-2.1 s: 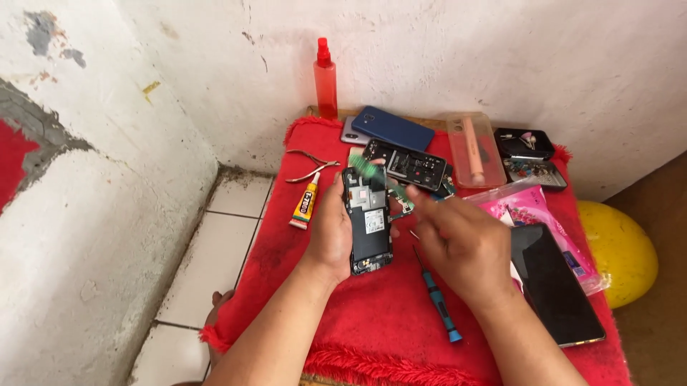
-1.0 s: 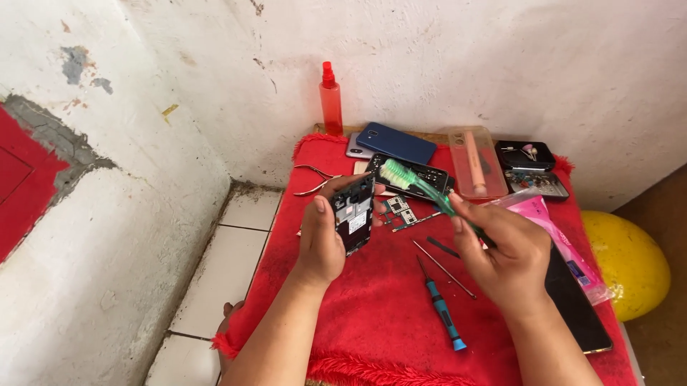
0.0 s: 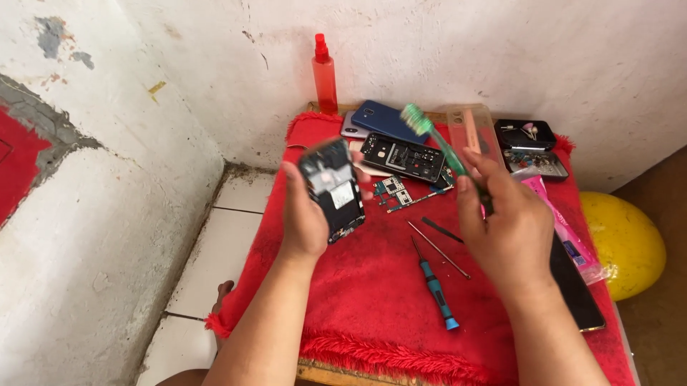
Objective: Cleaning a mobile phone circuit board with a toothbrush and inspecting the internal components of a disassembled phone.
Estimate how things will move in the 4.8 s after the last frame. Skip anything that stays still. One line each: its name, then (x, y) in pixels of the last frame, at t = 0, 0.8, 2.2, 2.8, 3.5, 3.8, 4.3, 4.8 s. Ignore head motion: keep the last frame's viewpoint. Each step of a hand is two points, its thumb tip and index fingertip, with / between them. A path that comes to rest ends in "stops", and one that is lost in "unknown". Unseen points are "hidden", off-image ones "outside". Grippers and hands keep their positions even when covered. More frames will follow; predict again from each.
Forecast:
black phone chassis with white label: (334, 191) (324, 192) (340, 194) (367, 217) (380, 205) (381, 211) (384, 214) (387, 216)
green toothbrush: (448, 152) (405, 233) (421, 250) stops
thin metal pry tool: (439, 250) (439, 250) (409, 249) (415, 239) (468, 225) (462, 230) (456, 226) (456, 225)
left hand: (279, 161)/(342, 140) (253, 162)/(316, 135) (345, 183)/(346, 167) (377, 207)/(375, 190) (392, 224)/(393, 196) (397, 231)/(400, 204) (400, 238)/(403, 207) (401, 241)/(406, 209)
right hand: (465, 180)/(465, 158) (433, 252)/(440, 253) (387, 246)/(387, 227) (398, 230)/(398, 210) (448, 222)/(446, 214) (438, 226)/(433, 218) (432, 227)/(425, 213) (433, 225)/(423, 213)

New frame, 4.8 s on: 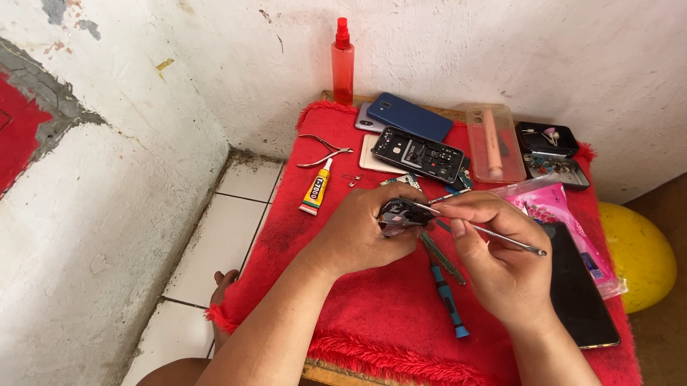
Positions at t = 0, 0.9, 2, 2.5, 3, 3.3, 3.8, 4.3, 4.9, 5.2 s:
black phone chassis with white label: (404, 214) (401, 196) (386, 177) (357, 174) (329, 169) (341, 177) (335, 178) stops
thin metal pry tool: (479, 228) (474, 245) (412, 238) (407, 247) (413, 244) (404, 254) (412, 253) (413, 257) (410, 258) (393, 269)
left hand: (416, 241)/(424, 208) (414, 222)/(423, 176) (314, 170)/(377, 129) (275, 158)/(331, 117) (278, 142)/(300, 119) (286, 141)/(314, 111) (285, 142)/(314, 110) (280, 143)/(310, 107) (276, 151)/(308, 108) (281, 152)/(314, 110)
right hand: (453, 227)/(444, 213) (442, 242)/(441, 229) (389, 224)/(386, 205) (382, 235)/(379, 219) (396, 243)/(388, 227) (384, 255)/(376, 242) (394, 256)/(386, 241) (396, 261)/(387, 248) (389, 254)/(388, 241) (376, 265)/(377, 252)

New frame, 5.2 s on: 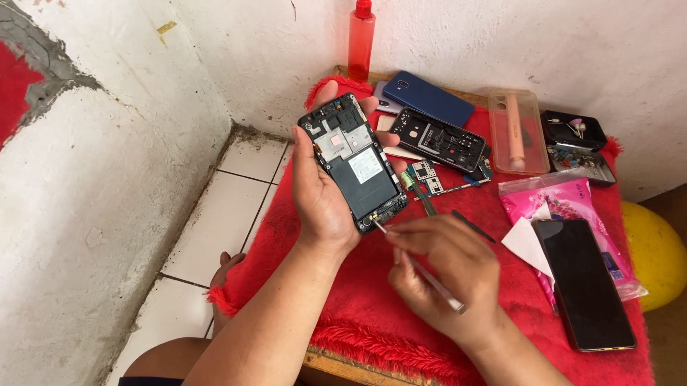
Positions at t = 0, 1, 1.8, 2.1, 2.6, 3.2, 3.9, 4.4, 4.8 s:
black phone chassis with white label: (353, 164) (349, 162) (367, 227) (370, 232) (373, 260) (391, 277) (403, 293) (410, 294) (414, 303)
green toothbrush: (428, 207) (463, 209) (414, 323) (447, 308) (454, 312) (468, 280) (446, 291) (436, 285) (445, 287)
thin metal pry tool: (419, 266) hidden (493, 274) stops
left hand: (295, 129)/(333, 84) (311, 155)/(350, 114) (318, 220)/(369, 188) (319, 226)/(364, 190) (322, 240)/(382, 208) (351, 246)/(413, 236) (373, 257)/(422, 257) (376, 260)/(422, 256) (377, 269)/(431, 271)
right hand: (394, 258)/(396, 245) (469, 226)/(485, 223) (434, 349)/(436, 328) (484, 341)/(474, 326) (478, 333)/(486, 322) (491, 300)/(496, 289) (471, 307)/(477, 299) (455, 305)/(461, 287) (465, 309)/(470, 291)

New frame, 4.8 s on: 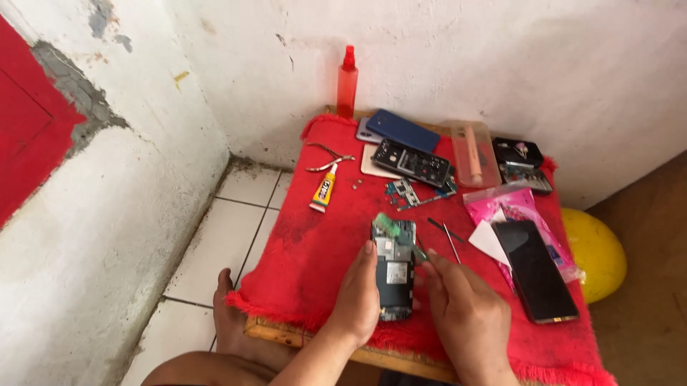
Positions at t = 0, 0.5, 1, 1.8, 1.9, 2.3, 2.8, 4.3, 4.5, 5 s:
black phone chassis with white label: (394, 269) (384, 237) (388, 188) (388, 149) (393, 146) (402, 137) (399, 134) (415, 154) (415, 155) (404, 149)
green toothbrush: (414, 250) (423, 233) (429, 168) (426, 105) (431, 101) (431, 88) (424, 97) (445, 90) (449, 90) (468, 94)
left hand: (365, 243)/(406, 247) (357, 215)/(392, 211) (379, 167)/(383, 166) (369, 131)/(398, 138) (374, 131)/(406, 139) (372, 129)/(418, 127) (366, 128)/(405, 114) (388, 136)/(422, 144) (389, 136)/(423, 145) (375, 124)/(418, 135)
right hand: (432, 271)/(434, 256) (428, 253)/(433, 241) (418, 196)/(422, 190) (420, 175)/(424, 157) (425, 176)/(428, 154) (424, 175)/(423, 149) (414, 187)/(413, 161) (444, 159)/(442, 136) (448, 159)/(447, 135) (461, 152)/(462, 141)

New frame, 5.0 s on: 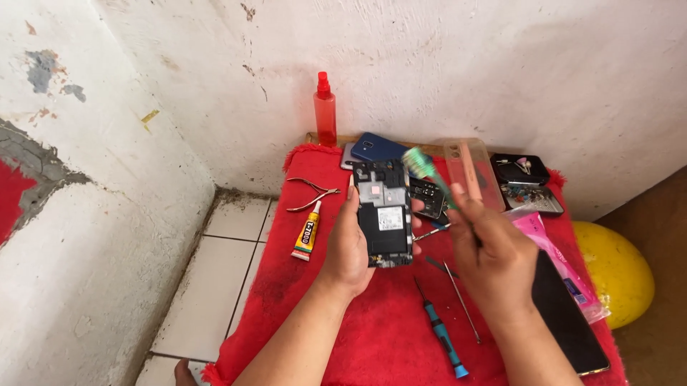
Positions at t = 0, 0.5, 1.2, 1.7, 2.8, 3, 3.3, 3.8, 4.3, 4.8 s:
black phone chassis with white label: (383, 213) (324, 185) (317, 192) (344, 195) (365, 290) stops
green toothbrush: (447, 194) (383, 225) (364, 245) (476, 201) (459, 221) stops
blue phone circuit board: (432, 231) (432, 231) (432, 231) (432, 231) (394, 244) (408, 226) (399, 232) (397, 246) (384, 259) (381, 259)
left hand: (347, 182)/(401, 188) (286, 174)/(328, 149) (281, 186)/(312, 162) (318, 172)/(326, 170) (385, 281)/(380, 261) (383, 233)/(377, 211) (369, 192)/(378, 187) (359, 193)/(379, 175) (340, 209)/(371, 163) (326, 207)/(393, 171)
right hand: (455, 210)/(454, 198) (412, 247)/(401, 221) (395, 269)/(381, 246) (488, 221)/(482, 197) (422, 227)/(420, 222) (441, 206)/(440, 203) (429, 219)/(421, 220) (421, 234)/(417, 227) (408, 256)/(405, 246) (391, 243)/(392, 241)

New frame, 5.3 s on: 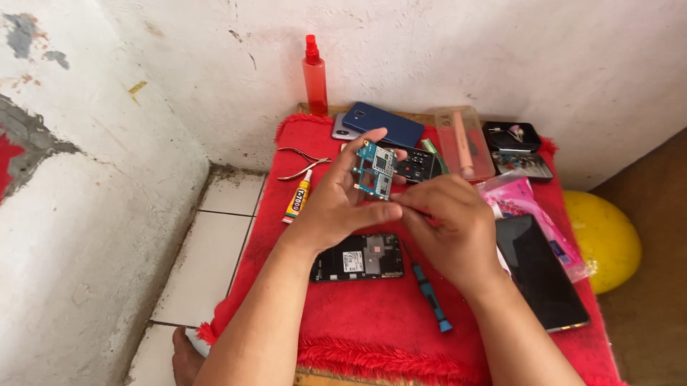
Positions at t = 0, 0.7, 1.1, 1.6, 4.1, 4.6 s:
blue phone circuit board: (376, 170) (337, 148) (349, 156) (355, 182) (356, 212) (356, 213)
left hand: (400, 217)/(383, 130) (359, 168)/(338, 121) (360, 172)/(358, 129) (367, 214)/(358, 159) (363, 243)/(357, 192) (363, 246)/(359, 197)
right hand: (400, 204)/(397, 200) (511, 280)/(564, 236) (404, 240)/(406, 201) (407, 240)/(408, 194) unknown

